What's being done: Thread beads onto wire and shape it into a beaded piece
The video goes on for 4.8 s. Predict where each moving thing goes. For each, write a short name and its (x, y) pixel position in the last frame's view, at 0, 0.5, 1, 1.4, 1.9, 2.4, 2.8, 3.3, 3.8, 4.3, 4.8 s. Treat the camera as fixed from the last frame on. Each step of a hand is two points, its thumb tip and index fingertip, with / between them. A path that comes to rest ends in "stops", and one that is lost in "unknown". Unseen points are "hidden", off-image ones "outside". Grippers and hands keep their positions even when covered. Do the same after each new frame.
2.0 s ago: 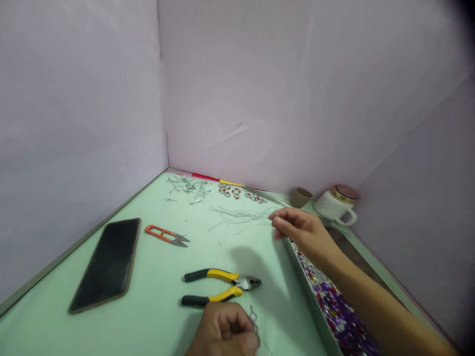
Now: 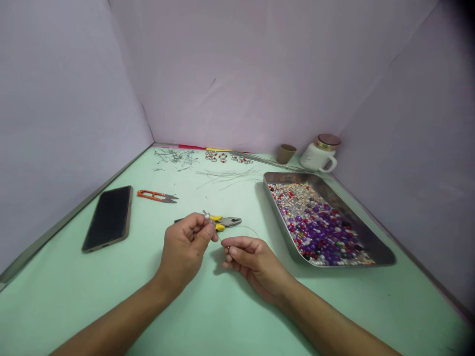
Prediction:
thin wire with beads: (209, 219) (209, 224) (226, 251) (221, 279) (238, 234) (227, 245) (228, 245) (229, 245) (236, 238) (229, 245) (225, 253)
small red bead: (226, 250) (229, 250) (224, 258) (216, 284) hidden hidden hidden hidden hidden hidden hidden
left hand: (214, 226)/(212, 237) (214, 225)/(212, 235) (224, 254)/(223, 258) (219, 275)/(217, 284) (192, 210)/(196, 211) (217, 239)/(223, 247) (218, 237)/(226, 241) (215, 236)/(220, 243) (216, 222)/(218, 228) (210, 217)/(214, 228) (202, 209)/(201, 223)
right hand: (230, 251)/(224, 243) (232, 252)/(228, 243) (240, 245)/(235, 240) (225, 274)/(228, 271) (242, 238)/(244, 238) (231, 253)/(229, 246) (230, 250)/(226, 247) (229, 249)/(229, 249) (237, 240)/(235, 240) (229, 248)/(229, 248) (224, 259)/(226, 260)

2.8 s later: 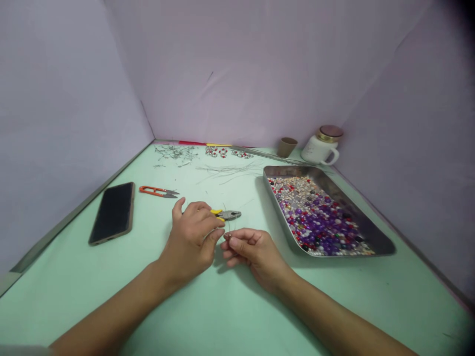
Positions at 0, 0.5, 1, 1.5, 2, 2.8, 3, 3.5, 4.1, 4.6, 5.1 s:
thin wire with beads: (227, 236) (228, 237) (234, 229) (227, 236) (224, 244) (218, 269) (220, 263) (220, 254) (221, 242) (221, 249) (225, 245)
left hand: (217, 229)/(224, 232) (214, 228)/(219, 235) (214, 214)/(217, 221) (209, 210)/(213, 220) (201, 202)/(201, 216) (216, 218)/(216, 223) (217, 216)/(222, 222) (212, 207)/(219, 209) (223, 227)/(221, 232) (220, 229)/(214, 248) (218, 220)/(213, 234)
right hand: (229, 241)/(225, 238) (228, 240)/(228, 240) (235, 232)/(233, 232) (228, 239)/(228, 240) (223, 249)/(225, 251) (221, 281)/(221, 282) (221, 276)/(219, 277) (221, 261)/(220, 263) (222, 252)/(219, 247) (220, 251)/(223, 257) (233, 234)/(222, 246)

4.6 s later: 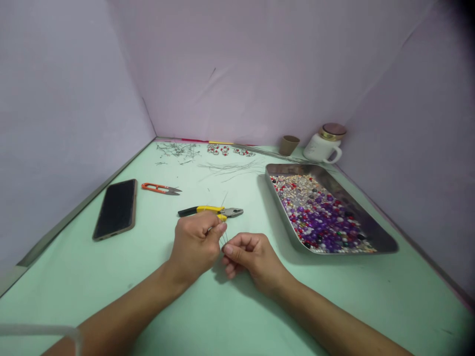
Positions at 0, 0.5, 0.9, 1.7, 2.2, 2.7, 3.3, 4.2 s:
thin wire with beads: (224, 245) (228, 241) (227, 241) (227, 239) (231, 235) (224, 246) (221, 269) (230, 235)
left hand: (223, 225)/(217, 243) (221, 216)/(217, 230) (222, 217)/(217, 231) (224, 220)/(214, 236) (224, 220)/(223, 227) (209, 218)/(211, 224) (227, 233)/(224, 238) (217, 216)/(220, 221)
right hand: (224, 246)/(226, 253) (237, 230)/(225, 242) (231, 237)/(226, 245) (227, 242)/(228, 247) (231, 238)/(231, 241) (223, 251)/(227, 256) (219, 279)/(225, 280) (229, 238)/(232, 242)

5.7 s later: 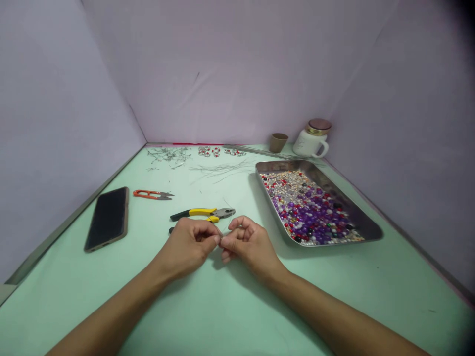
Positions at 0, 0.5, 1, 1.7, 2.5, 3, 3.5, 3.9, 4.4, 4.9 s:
left hand: (218, 239)/(220, 250) (216, 230)/(216, 238) (218, 228)/(217, 236) (221, 230)/(220, 237) (216, 225)/(214, 231) (220, 230)/(219, 237) (223, 233)/(226, 237) (219, 234)/(222, 240) (221, 236)/(218, 240) (220, 237)/(215, 241)
right hand: (221, 240)/(231, 230) (227, 231)/(229, 230) (226, 232)/(223, 237) (224, 230)/(222, 245) (235, 228)/(232, 227) (228, 237)/(223, 232) (229, 239)/(227, 236) (221, 236)/(223, 240) stops

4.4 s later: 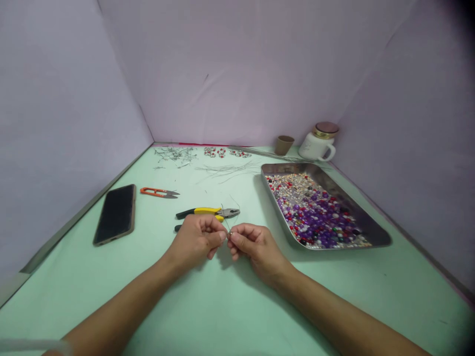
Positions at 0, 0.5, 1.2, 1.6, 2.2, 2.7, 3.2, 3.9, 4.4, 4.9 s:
thin wire with beads: (229, 234) (228, 234) (225, 248) (222, 263) (226, 243) (223, 254) (219, 275) (231, 232) (235, 226) (223, 262)
left hand: (226, 234)/(223, 239) (226, 236)/(221, 239) (228, 233)/(225, 240) (229, 240)/(220, 247) (218, 245)/(214, 247) (222, 230)/(218, 233) (229, 242)/(219, 242) (223, 229)/(219, 230) (221, 234)/(216, 244) (215, 234)/(209, 241)
right hand: (230, 235)/(229, 239) (229, 234)/(230, 241) (226, 253)/(228, 261) (222, 267)/(223, 274) (228, 247)/(229, 253) (223, 258)/(224, 267) (217, 282)/(227, 293) (235, 234)/(231, 240) (239, 226)/(235, 230) (225, 266)/(225, 274)

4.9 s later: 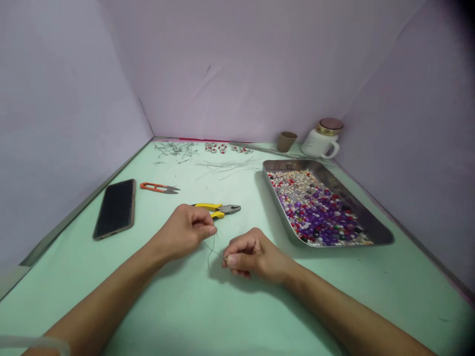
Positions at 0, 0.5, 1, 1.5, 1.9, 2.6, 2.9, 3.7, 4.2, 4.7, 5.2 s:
thin wire with beads: (223, 258) (229, 232) (233, 226) (228, 233) (229, 222) (234, 223) (227, 209) (235, 226) (234, 226) (233, 229) (234, 230)
left hand: (215, 230)/(209, 237) (211, 206)/(216, 199) (225, 235)/(222, 247) (223, 235)/(222, 242) (223, 224)/(222, 232) (223, 230)/(226, 227) (223, 219)/(227, 225) (234, 232)/(233, 241) (232, 234)/(233, 241) (233, 235)/(235, 241) (234, 238)/(235, 239)
right hand: (225, 263)/(225, 270) (228, 235)/(229, 242) (235, 228)/(232, 235) (231, 238)/(225, 231) (241, 216)/(234, 209) (243, 214)/(242, 220) (254, 202)/(250, 206) (239, 213)/(238, 221) (239, 213)/(237, 221) (235, 222)/(234, 219) (236, 220)/(235, 220)

